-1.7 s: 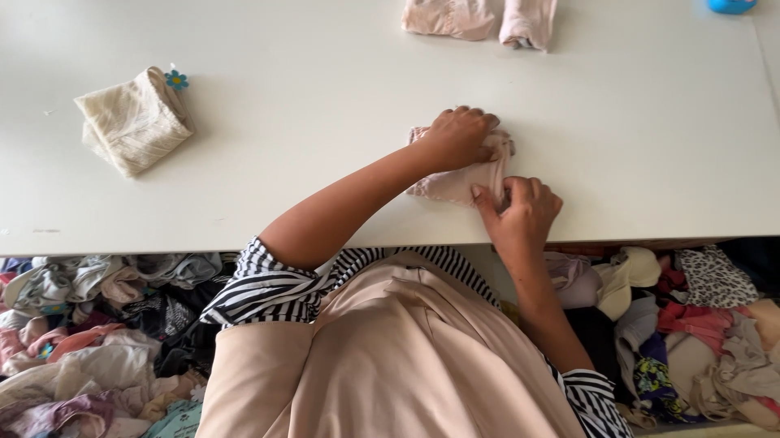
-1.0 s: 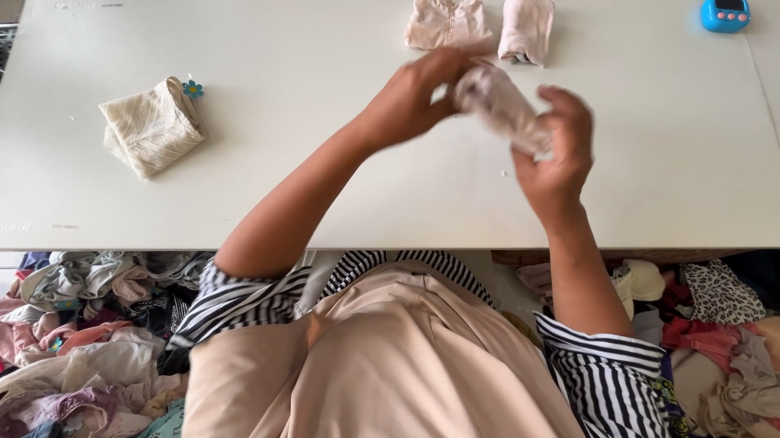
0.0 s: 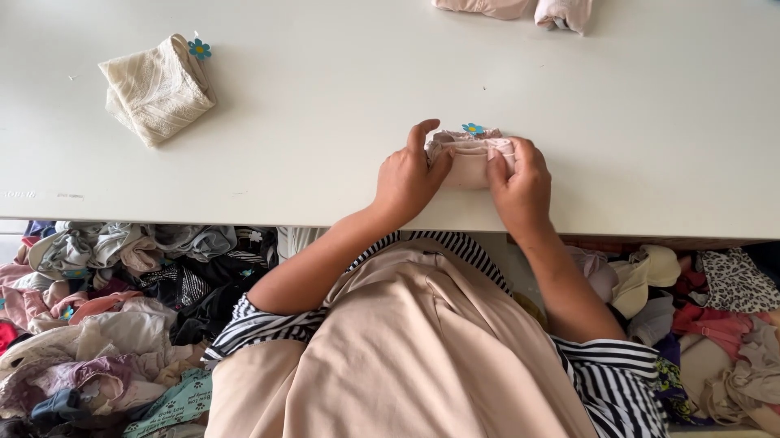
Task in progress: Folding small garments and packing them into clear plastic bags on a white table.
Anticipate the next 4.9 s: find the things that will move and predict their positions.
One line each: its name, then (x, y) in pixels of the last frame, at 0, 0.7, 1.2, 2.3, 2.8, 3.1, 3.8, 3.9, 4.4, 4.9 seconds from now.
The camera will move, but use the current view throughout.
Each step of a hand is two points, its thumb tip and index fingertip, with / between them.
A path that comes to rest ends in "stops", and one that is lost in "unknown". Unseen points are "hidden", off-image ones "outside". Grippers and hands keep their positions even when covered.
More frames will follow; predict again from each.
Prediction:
dusty pink underwear with gathered elastic: (470, 161) (466, 161) (501, 117) (462, 117) (373, 40) (345, 36) (325, 37) (324, 35) (352, 22) (360, 14)
clear plastic zip bag: hidden hidden hidden hidden hidden hidden (261, 208) (260, 209) (255, 221) (115, 256)
left hand: (448, 157)/(433, 127) (440, 161)/(428, 139) (449, 161)/(440, 150) (443, 173)/(451, 141) (415, 192)/(415, 166) (356, 248)/(366, 234) (249, 221)/(250, 225) (248, 228)/(254, 229) (231, 239)/(240, 235) (44, 304)/(68, 297)
right hand: (495, 151)/(503, 143) (491, 160)/(512, 151) (528, 112)/(552, 104) (459, 177)/(453, 126) (392, 78)/(373, 42) (369, 59)/(355, 17) (354, 61)/(359, 51) (352, 60)/(359, 52) (375, 60)/(373, 46) (377, 52)/(374, 44)

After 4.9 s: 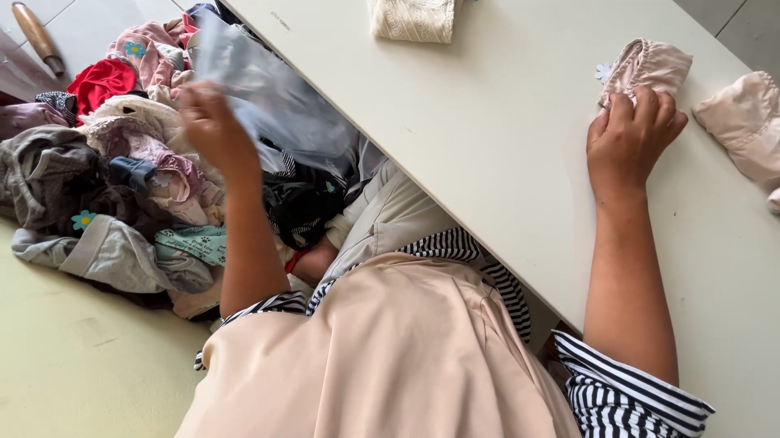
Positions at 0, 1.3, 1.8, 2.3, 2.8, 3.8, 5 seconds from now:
dusty pink underwear with gathered elastic: (646, 75) (723, 99) (751, 92) (720, 119) outside stops
folded pale peach underwear: (743, 124) (743, 124) (743, 124) (743, 124) (743, 124) (743, 124) (701, 101)
clear plastic zip bag: (274, 97) (558, 113) (561, 122) (554, 113) (564, 131) (611, 63) (629, 37)
left hand: (205, 92)/(223, 101) (457, 55)/(439, 17) (610, 96)/(615, 57) (601, 93)/(611, 40) (588, 50)/(589, 17) (607, 127)/(618, 77) (654, 129)/(663, 131)
right hand: (608, 111)/(614, 104) (615, 134)/(644, 113) (669, 113)/(664, 122) (647, 158)/(686, 125) (662, 145)/(669, 122) (610, 121)/(651, 118) (731, 125)/(739, 111)

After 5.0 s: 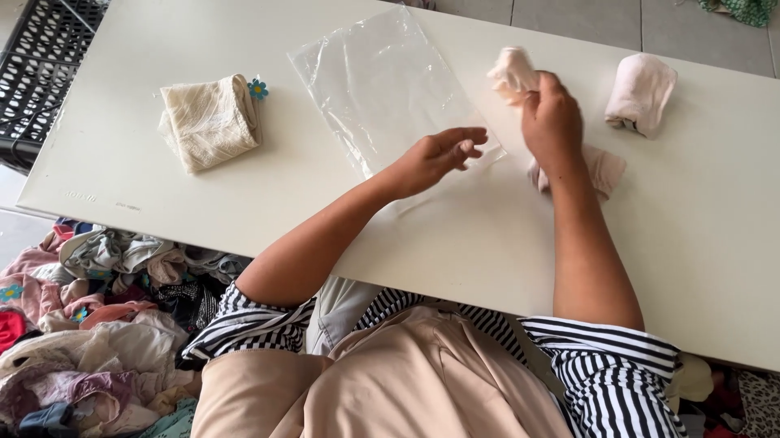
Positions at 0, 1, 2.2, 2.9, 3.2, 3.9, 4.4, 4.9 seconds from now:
folded pale peach underwear: (514, 77) (469, 127) (534, 95) (459, 153) (461, 149) (463, 127) (449, 142) (445, 148)
clear plastic zip bag: (392, 107) (392, 107) (392, 107) (382, 93) (387, 90) (402, 82) (401, 88) (395, 88)
left hand: (469, 143)/(484, 133) (455, 111)/(458, 124) (450, 185)/(435, 157) (422, 116)/(425, 123) (441, 116)/(444, 104) (463, 143)/(465, 129) (445, 124)/(452, 118) (447, 123)/(451, 117)
right hand: (535, 95)/(534, 81) (463, 123)/(473, 102) (539, 81)/(543, 79) (451, 147)/(451, 132) (452, 137)/(458, 135) (452, 134)/(448, 129) (475, 130)/(478, 128) (434, 171)/(428, 164)

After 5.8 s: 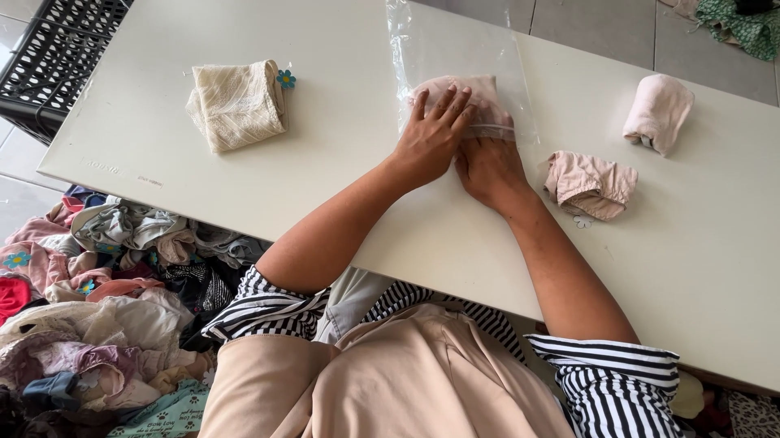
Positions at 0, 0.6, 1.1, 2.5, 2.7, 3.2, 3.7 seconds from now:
folded pale peach underwear: (461, 103) (442, 87) (459, 74) (494, 45) (492, 39) (499, 56) (496, 63)
clear plastic zip bag: (461, 71) (459, 64) (473, 82) (495, 84) (492, 80) (504, 98) (508, 104)
left hand: (451, 136)/(473, 107) (466, 129)/(491, 113) (479, 134)/(506, 115) (487, 145)/(511, 136) (490, 145)/(514, 133) (485, 173)/(524, 136) (510, 186)/(535, 144)
right hand: (453, 149)/(459, 119) (449, 132)/(454, 135) (471, 141)/(474, 136) (463, 88)/(491, 72) (466, 82)/(486, 53) (499, 88)/(512, 67) (485, 94)/(504, 71)

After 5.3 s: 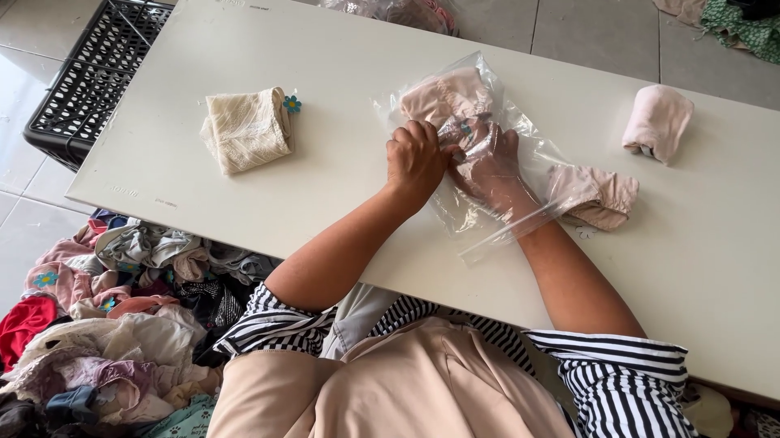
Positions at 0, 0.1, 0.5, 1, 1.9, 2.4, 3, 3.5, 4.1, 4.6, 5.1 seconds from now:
dusty pink underwear with gathered elastic: (592, 196) (592, 196) (592, 196) (592, 196) (592, 196) (589, 213) (621, 151) (512, 196) (548, 191) (531, 172) (523, 211)
folded pale peach underwear: (446, 102) (446, 104) (441, 96) (432, 95) (422, 99) stops
clear plastic zip bag: (475, 156) (477, 159) (471, 151) (463, 148) (455, 143) (457, 134) stops
left hand: (456, 151)/(421, 133) (456, 152)/(422, 125) (468, 145)/(445, 104) (462, 153)/(455, 112) (450, 149)/(441, 99) (509, 221)/(506, 176) (508, 194)/(510, 174) (486, 157)/(500, 158) (490, 161)/(505, 154) (489, 160)/(501, 152) (503, 176)/(519, 156)
right hand: (447, 168)/(472, 146) (459, 152)/(476, 143) (452, 165)/(458, 123) (475, 165)/(454, 131) (604, 179)/(585, 161) (603, 211)/(599, 192) (632, 166)/(649, 146) (517, 193)/(521, 199) (569, 204)/(569, 184) (550, 196)/(550, 181) (548, 224)/(521, 192)

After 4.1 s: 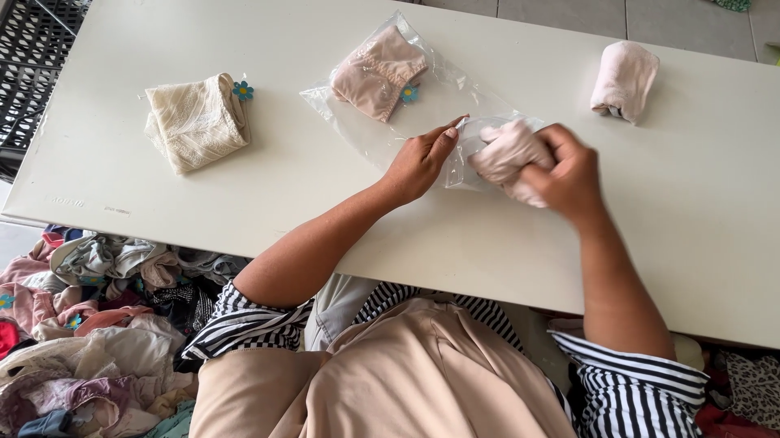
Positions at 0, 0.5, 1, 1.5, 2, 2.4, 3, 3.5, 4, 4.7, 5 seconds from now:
dusty pink underwear with gathered elastic: (512, 158) (493, 139) (487, 181) (487, 181) (484, 184) (502, 171) (490, 181) (492, 167) (478, 135) (414, 110) (408, 98)
clear plastic zip bag: (417, 107) (412, 108) (411, 107) (412, 106) (412, 106) (413, 106) (418, 105) (419, 107) (417, 103) (407, 101) (406, 95)
left hand: (448, 132)/(465, 123) (447, 131)/(460, 122) (463, 146)/(478, 123) (461, 143)/(476, 123) (460, 144)/(477, 126) (460, 145)/(477, 127) (472, 160)/(489, 134) (471, 164)/(488, 137) (471, 169)/(489, 138) (476, 177)/(492, 141) (475, 175)/(487, 132)
right hand: (534, 169)/(533, 149) (515, 163)/(513, 147) (514, 192)/(484, 162) (516, 211)/(482, 165) (511, 209)/(484, 175) (516, 189)/(510, 169) (502, 142)/(504, 148) (519, 159)/(519, 139) (477, 168)/(481, 164) (446, 161)/(449, 139) (430, 149)/(430, 114)

